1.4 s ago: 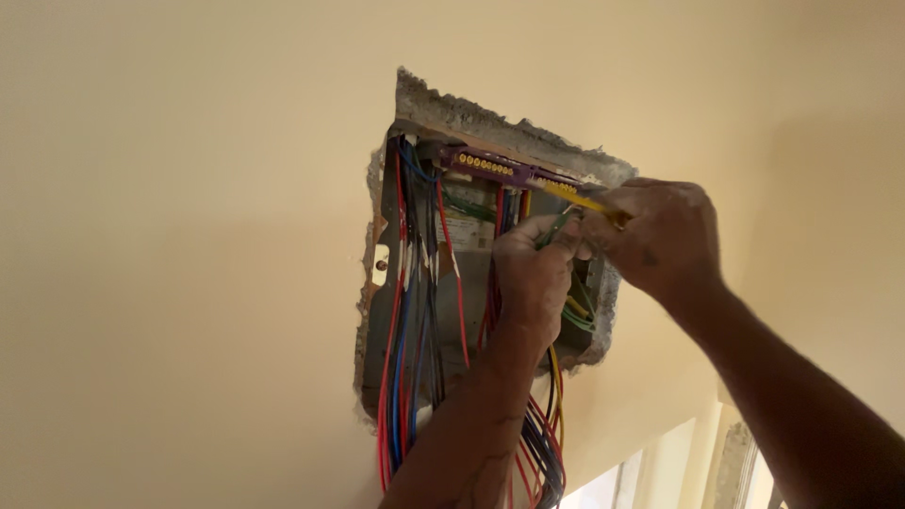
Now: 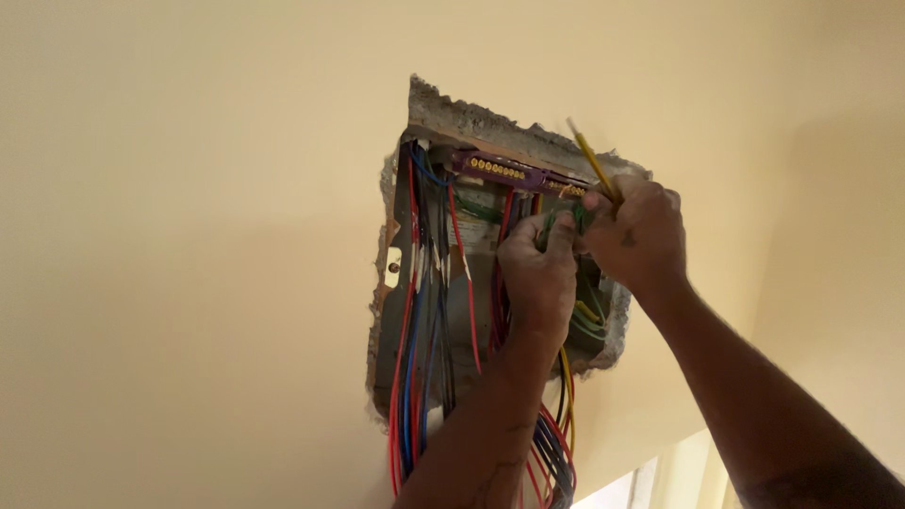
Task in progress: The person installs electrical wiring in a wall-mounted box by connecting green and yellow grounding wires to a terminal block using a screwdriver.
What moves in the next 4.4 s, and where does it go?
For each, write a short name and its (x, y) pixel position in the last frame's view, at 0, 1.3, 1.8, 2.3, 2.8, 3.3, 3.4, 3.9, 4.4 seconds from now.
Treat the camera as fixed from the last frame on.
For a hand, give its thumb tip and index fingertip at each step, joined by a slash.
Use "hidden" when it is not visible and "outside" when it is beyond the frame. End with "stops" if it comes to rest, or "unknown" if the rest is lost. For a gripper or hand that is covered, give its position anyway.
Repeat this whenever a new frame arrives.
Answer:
yellow screwdriver: (600, 173) (676, 209) (669, 213) (647, 191) (661, 190) stops
green and yellow grounding wires: (568, 233) (575, 282) (585, 284) (587, 285) (593, 290) stops
left hand: (567, 214)/(575, 217) (553, 209)/(553, 212) (554, 211)/(549, 211) (564, 206)/(557, 218) (568, 210)/(558, 227) (567, 208)/(561, 222) (570, 207)/(563, 225) (571, 208)/(578, 228) (573, 210)/(573, 240)
right hand: (596, 201)/(602, 213) (666, 220)/(690, 207) (660, 228)/(688, 217) (655, 201)/(682, 219) (645, 199)/(674, 157) (646, 195)/(666, 174) (673, 184)/(704, 211) (659, 203)/(679, 184) (646, 198)/(665, 181)

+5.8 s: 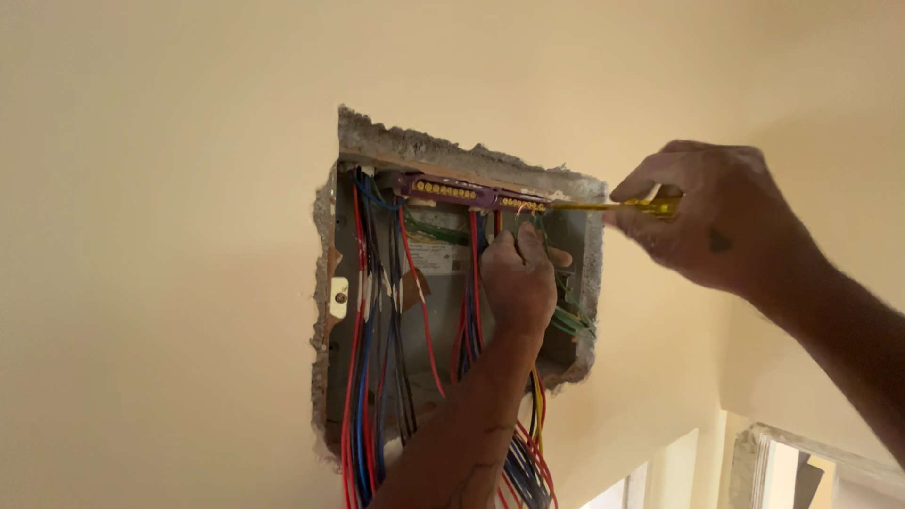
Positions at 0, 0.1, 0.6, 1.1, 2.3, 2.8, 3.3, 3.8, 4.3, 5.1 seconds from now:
yellow screwdriver: (615, 206) (609, 210) (609, 218) (599, 209) (609, 209) (606, 207) stops
right hand: (600, 212)/(617, 198) (620, 199)/(639, 215) (601, 234)/(619, 206) (605, 214)/(645, 222) (600, 227)/(625, 197) (601, 213)/(628, 199) (615, 216)/(672, 247) (610, 209)/(625, 234) (612, 212)/(646, 237) (614, 222)/(643, 235)

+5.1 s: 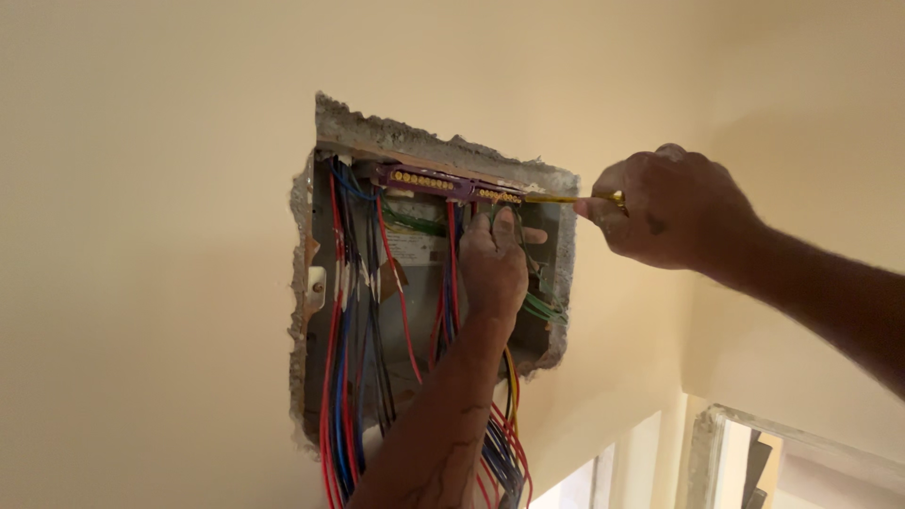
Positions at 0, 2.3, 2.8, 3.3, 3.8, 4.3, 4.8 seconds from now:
yellow screwdriver: (574, 199) hidden hidden hidden hidden hidden (639, 231)
green and yellow grounding wires: (536, 297) (559, 254) (546, 273) (551, 266) (531, 271) (531, 289) (536, 271)
left hand: (506, 211)/(520, 226) (520, 196)/(528, 195) (511, 212)/(507, 201) (514, 207)/(520, 202) (503, 207)/(515, 219) (497, 206)/(510, 211) (502, 204)/(518, 216)

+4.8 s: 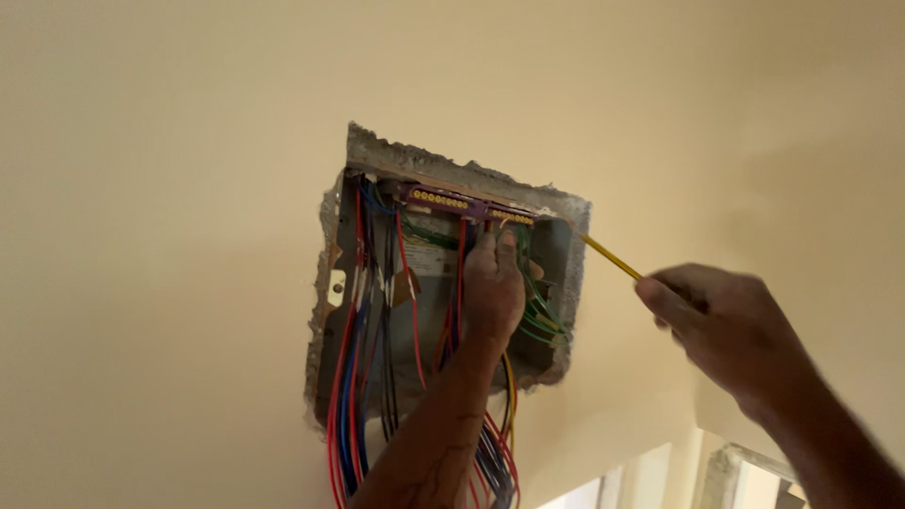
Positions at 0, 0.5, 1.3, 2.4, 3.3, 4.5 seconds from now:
yellow screwdriver: (628, 270) (580, 254) (552, 258) (593, 238) (588, 235) (569, 247)
green and yellow grounding wires: (534, 297) (536, 301) (535, 318) (530, 299) stops
left hand: (507, 235)/(523, 245) (509, 241)/(527, 250) (516, 241)/(536, 266) (526, 245)/(526, 240) (520, 239)/(520, 248) (517, 237)/(528, 246)
right hand: (652, 294)/(650, 302) (580, 264)/(591, 261) (527, 275)/(517, 279) (543, 259)/(534, 258) (537, 252)/(537, 248) (572, 262)/(564, 255)

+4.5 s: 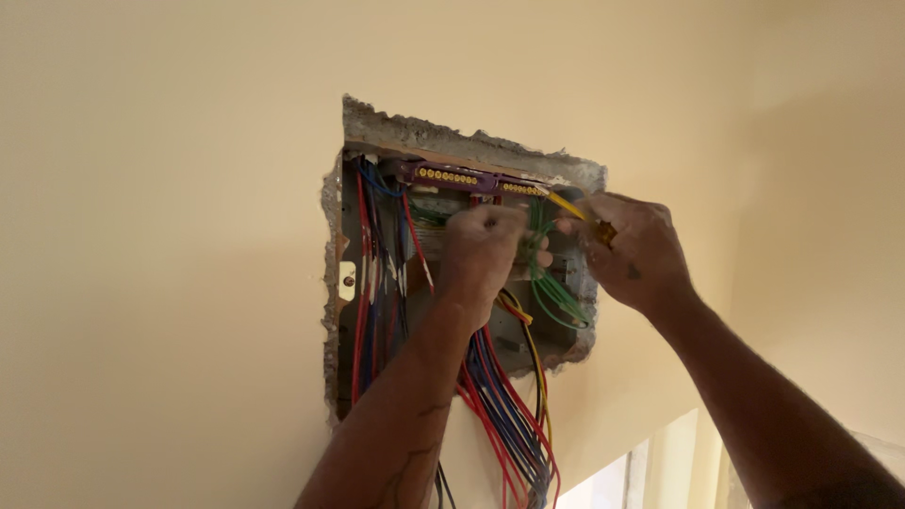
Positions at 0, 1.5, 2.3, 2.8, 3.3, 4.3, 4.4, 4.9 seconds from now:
yellow screwdriver: (580, 215) (592, 209) (609, 240) (559, 297) (566, 283) (598, 233) (578, 246) (603, 229)
green and yellow grounding wires: (546, 277) (536, 293) (532, 297) (532, 305) (531, 301) (534, 293) stops
left hand: (524, 209)/(535, 217) (550, 239)/(558, 241) (549, 252)/(554, 250) (547, 255)/(552, 252) (539, 248)/(544, 242) stops
right hand: (584, 231)/(574, 224) (573, 241)/(579, 255) (575, 251)/(579, 267) (580, 266)/(571, 249) (581, 266)/(571, 239) (567, 270)/(574, 277) (571, 265)/(580, 244) (569, 255)/(566, 259)

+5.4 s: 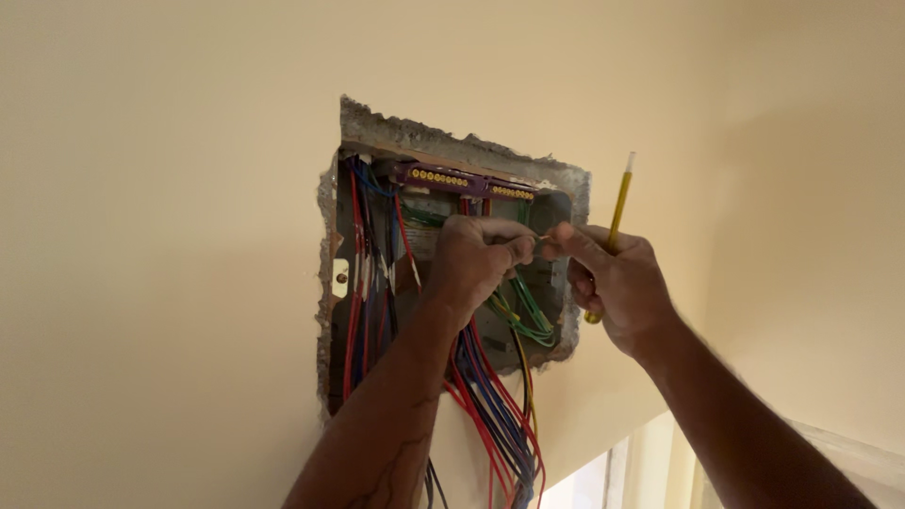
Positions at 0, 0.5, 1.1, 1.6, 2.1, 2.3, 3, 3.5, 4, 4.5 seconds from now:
yellow screwdriver: (614, 233) (589, 216) (596, 219) (598, 226) (582, 212) (578, 217) (562, 209) (563, 204) (562, 206) (555, 207)
left hand: (529, 240)/(535, 238) (533, 239)/(533, 241) (512, 228)/(508, 237) (497, 226)/(499, 234) (500, 225)/(507, 228) (496, 227)/(502, 230) (501, 226)/(508, 233) (503, 229)/(508, 232) (507, 229)/(513, 235) (505, 228)/(508, 228)
right hand: (563, 235)/(550, 246) (543, 230)/(540, 240) (562, 256)/(581, 264) (606, 242)/(595, 218) (576, 222)/(590, 211) (572, 226)/(587, 213) (561, 220)/(584, 216) (556, 215)/(568, 200) (558, 212)/(575, 208) (562, 208)/(582, 208)

